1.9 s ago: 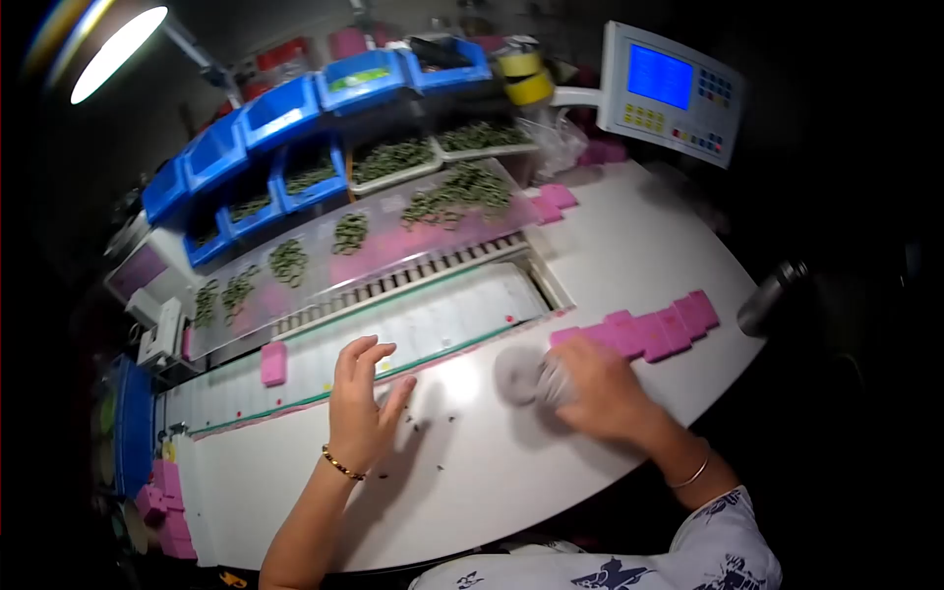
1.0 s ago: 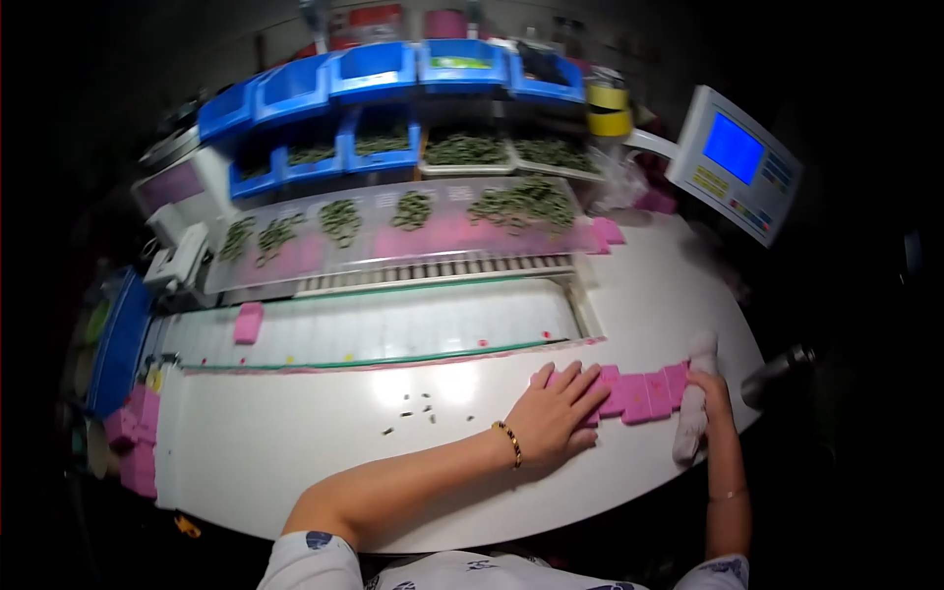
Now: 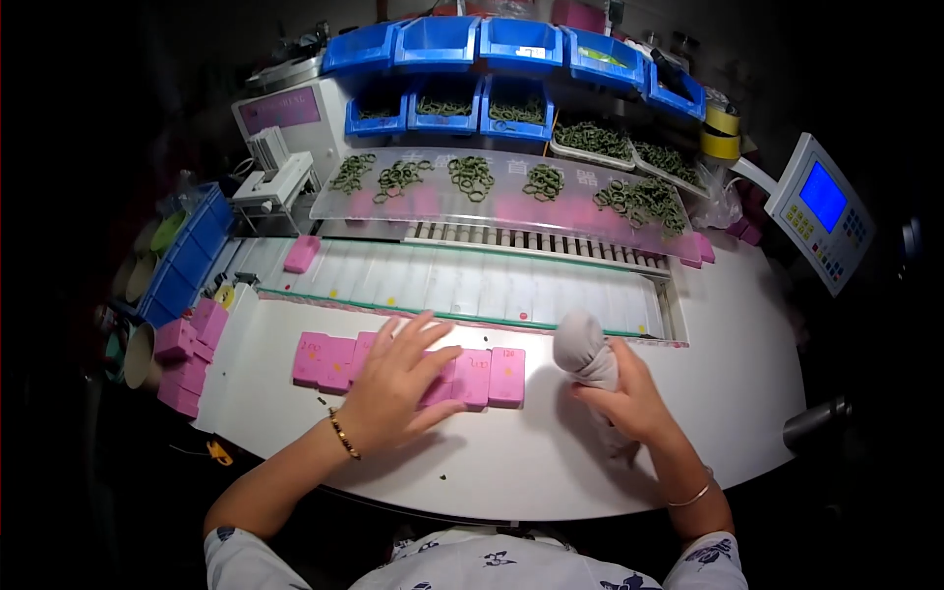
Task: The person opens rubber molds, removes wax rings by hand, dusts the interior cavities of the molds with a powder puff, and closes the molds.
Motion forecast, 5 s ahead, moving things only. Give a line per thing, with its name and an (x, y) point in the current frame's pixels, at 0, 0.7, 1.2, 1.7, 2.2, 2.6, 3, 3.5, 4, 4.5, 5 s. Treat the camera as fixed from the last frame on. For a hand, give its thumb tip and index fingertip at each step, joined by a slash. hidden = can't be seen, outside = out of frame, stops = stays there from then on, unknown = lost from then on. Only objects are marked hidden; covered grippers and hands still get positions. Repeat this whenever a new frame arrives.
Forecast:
gray cloth powder puff: (596, 381) (667, 399) stops
pink rubber mold: (507, 378) (581, 377) (561, 356) (528, 353) (508, 377) (518, 390) (504, 373) (532, 408) (525, 412) (533, 411) (534, 394)
pink rubber mold: (453, 390) (400, 376) stops
green wax ring: hidden hidden (558, 363) (516, 343) (506, 373) (520, 385) (507, 394) (552, 351) (537, 361) (545, 368) (553, 350)
left hand: (455, 408)/(456, 351) (575, 407)/(603, 333) (561, 388)/(571, 315) (501, 301)/(532, 305) (501, 328)/(497, 338) (514, 343)/(507, 331) (493, 320)/(489, 315) (555, 360)/(555, 345) (547, 369)/(550, 366) (555, 378)/(555, 370) (553, 362)/(557, 337)
right hand: (577, 391)/(586, 353) (594, 366)/(575, 340) (573, 374)/(567, 330) (523, 403)/(529, 383) (532, 383)/(542, 348) (527, 393)/(537, 374) (525, 403)/(525, 394) (570, 352)/(569, 343) (565, 368)/(571, 358) (584, 363)/(580, 378) (576, 349)/(580, 346)

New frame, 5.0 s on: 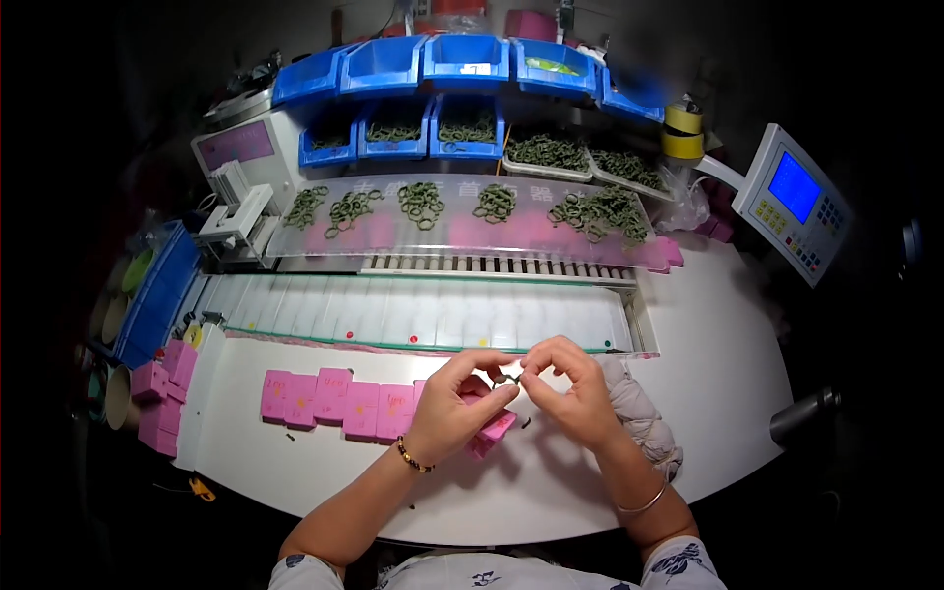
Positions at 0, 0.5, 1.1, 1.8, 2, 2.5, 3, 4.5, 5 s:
gray cloth powder puff: (643, 416) (643, 416) (628, 414) (535, 446) (568, 409) (522, 440) (538, 389) (608, 417) (608, 417)
pink rubber mold: (488, 425) (469, 426) (448, 391) (510, 424) (478, 440) (512, 408) (483, 436) (446, 410) (408, 439)
left hand: (508, 391)/(510, 365) (494, 373)/(486, 347) (441, 336)/(447, 360) (495, 371)/(507, 368) (481, 371)/(489, 366) (493, 379)/(495, 380) (463, 370)/(495, 381) (478, 384)/(476, 367) (449, 442)/(467, 397)
right hand: (530, 376)/(534, 374) (614, 222)/(622, 229) (618, 422)/(616, 358) (554, 468)/(521, 456) (581, 445)/(550, 430) (536, 460)/(494, 443) (562, 432)/(531, 405) (495, 410)/(500, 377) (489, 413)/(483, 371)

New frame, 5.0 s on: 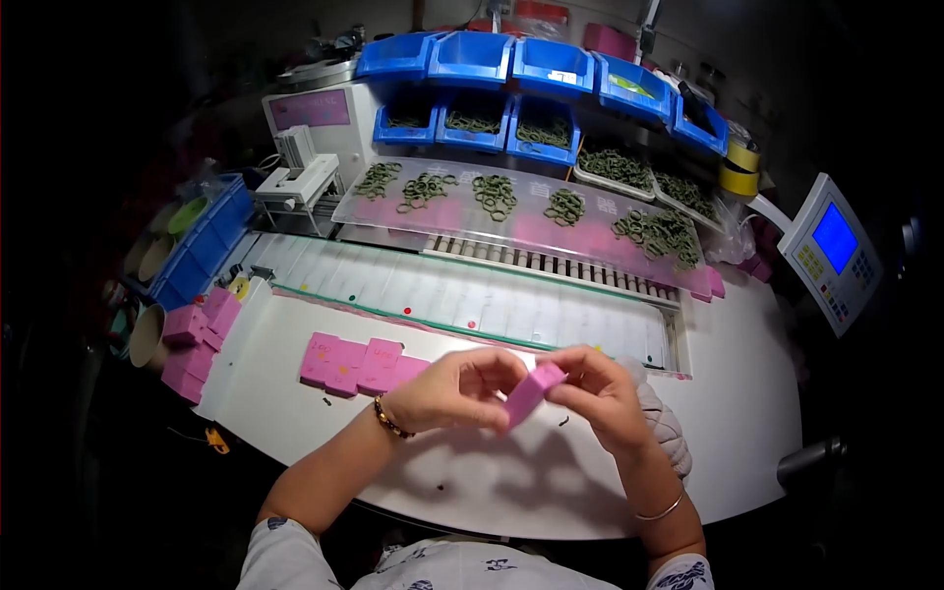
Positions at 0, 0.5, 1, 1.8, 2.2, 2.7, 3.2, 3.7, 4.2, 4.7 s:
pink rubber mold: (533, 394) (410, 271) (371, 258) (371, 258) (371, 258) (371, 258) (371, 258) (371, 258) hidden hidden
pink rubber mold: hidden (476, 396) (544, 352) (539, 346) (554, 372) (497, 388) (504, 392) (498, 402) (508, 410) (509, 416)
green wax ring: hidden hidden hidden (558, 351) (552, 374) (529, 382) (504, 390) (549, 355) (538, 357) (528, 346)
left hand: (505, 423)/(527, 383) (423, 283)/(402, 266) (526, 336)/(549, 343) (533, 375)/(527, 316) (536, 353)/(545, 349) (497, 333)/(502, 353) (494, 334)/(493, 339) (501, 326)/(518, 336) (527, 353)/(527, 359) (533, 362)/(535, 364)
right hand: (546, 400)/(545, 361) (480, 433)/(490, 355) (543, 392)/(573, 314) (570, 354)/(568, 316) (558, 367)/(548, 338) (517, 396)/(549, 327) (518, 391)/(520, 359) (559, 360)/(585, 336) (556, 370)/(570, 352) (551, 372)/(557, 368)

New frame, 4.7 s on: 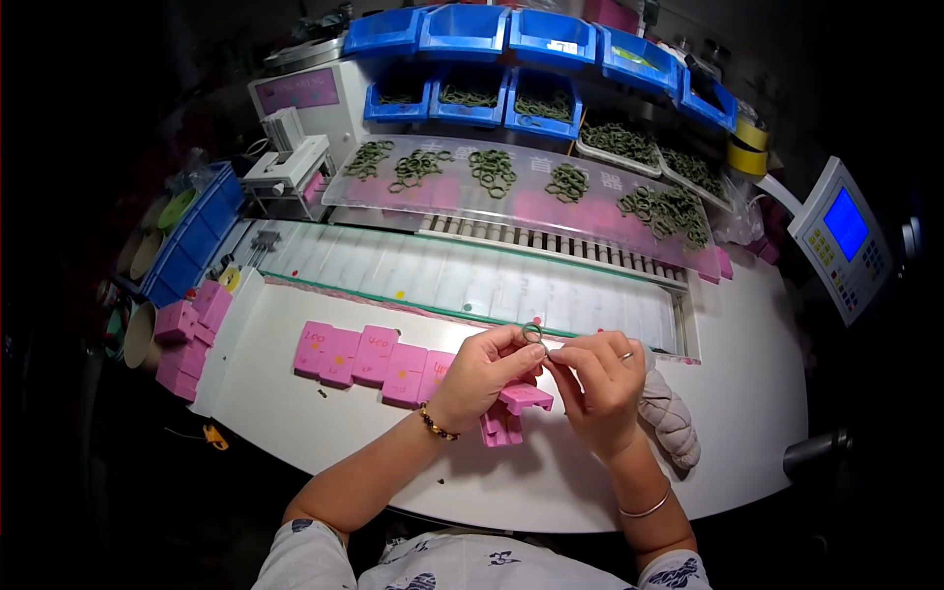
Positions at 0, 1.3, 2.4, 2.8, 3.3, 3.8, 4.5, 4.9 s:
gray cloth powder puff: (667, 410) (667, 410) (667, 410) (667, 410) (667, 410) (692, 350) (566, 387) (561, 418)
pink rubber mold: (510, 412) (517, 402) (531, 391) (575, 389) (527, 395) (537, 404) (533, 424) (507, 383)
green wax ring: (531, 333) (539, 364) hidden hidden hidden hidden hidden hidden
left hand: (537, 351)/(538, 353) (532, 377)/(530, 372) (526, 310)/(545, 338) (529, 324)/(577, 346) (507, 319)/(552, 359) (519, 330)/(559, 358) (508, 318)/(551, 334) (474, 338)/(508, 308)
right hand: (555, 361)/(562, 358) (544, 371)/(550, 361) (533, 429)/(533, 404) (573, 408)/(561, 381) (606, 422)/(598, 385) (673, 381)/(682, 337) (591, 404)/(557, 367) (583, 451)/(550, 410)

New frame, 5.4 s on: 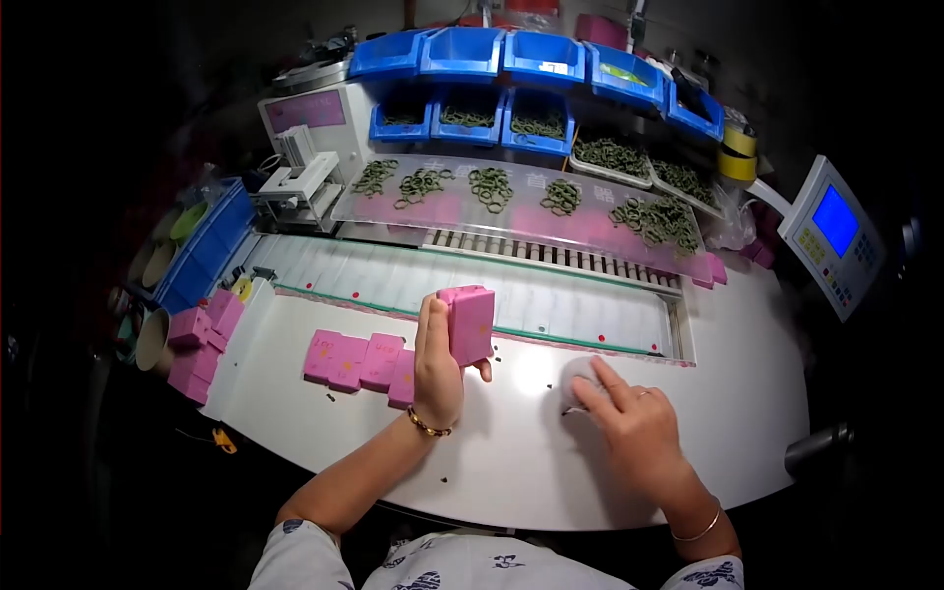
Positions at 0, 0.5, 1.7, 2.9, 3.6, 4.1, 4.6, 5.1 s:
gray cloth powder puff: (594, 395) (643, 413) stops
pink rubber mold: (468, 324) (553, 366) (413, 264) (303, 240) stops
pink rubber mold: (445, 385) (445, 385) (442, 387) (549, 355) (497, 363) (512, 389) (503, 396) (517, 410)
green wax ring: hidden hidden hidden (547, 364) (494, 347) (519, 379) (561, 338) (545, 347)
left hand: (436, 300)/(463, 304) (529, 363)/(538, 347) (427, 275)/(402, 266) (546, 390)/(559, 318) (484, 306)/(498, 332) (506, 337)/(507, 339) (499, 313)/(525, 336) (544, 364)/(551, 360)
right hand: (601, 418)/(585, 386) (562, 393)/(571, 353) (446, 420)/(449, 353) (552, 376)/(560, 334) (500, 418)/(505, 381) (526, 388)/(531, 359) (573, 356)/(591, 346) (552, 374)/(561, 372)

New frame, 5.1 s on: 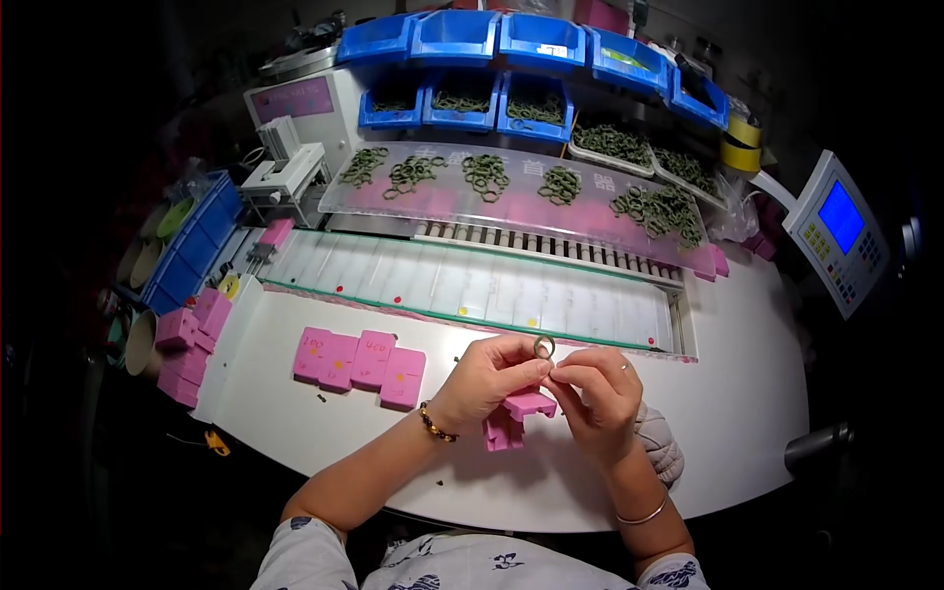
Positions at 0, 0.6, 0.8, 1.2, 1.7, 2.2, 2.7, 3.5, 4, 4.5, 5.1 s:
gray cloth powder puff: (651, 435) (651, 435) (617, 407) (627, 405) (636, 391) (631, 377) (585, 451) (652, 435) stops
pink rubber mold: (515, 416) (465, 398) (448, 226) (551, 296) (527, 394) (532, 405) (549, 376) (546, 392) (480, 324) (405, 258) (353, 254)
pink rubber mold: (401, 378) (401, 378) (401, 378) (401, 378) (401, 378) (401, 378) (401, 378) (401, 378) (401, 378) (408, 391) (536, 340)
green wax ring: (544, 348) (513, 339) hidden hidden hidden hidden hidden hidden hidden hidden hidden
left hand: (544, 366)/(551, 361) (510, 356)/(505, 359) (483, 201)/(483, 221) (562, 234)/(572, 258) (515, 321)/(548, 346) (518, 329)/(549, 339) (539, 368)/(542, 331) (536, 374)/(527, 364) (489, 343)/(474, 307) (421, 272)/(401, 253) (549, 376)/(558, 306)
right hand: (552, 376)/(562, 375) (561, 393)/(565, 390) (594, 399)/(599, 382) (616, 430)/(629, 371) (643, 412)/(629, 366) (624, 410)/(615, 370) (567, 462)/(538, 437) (550, 401)/(560, 367) (498, 341)/(506, 322) (412, 416)/(411, 349) (530, 388)/(554, 310)

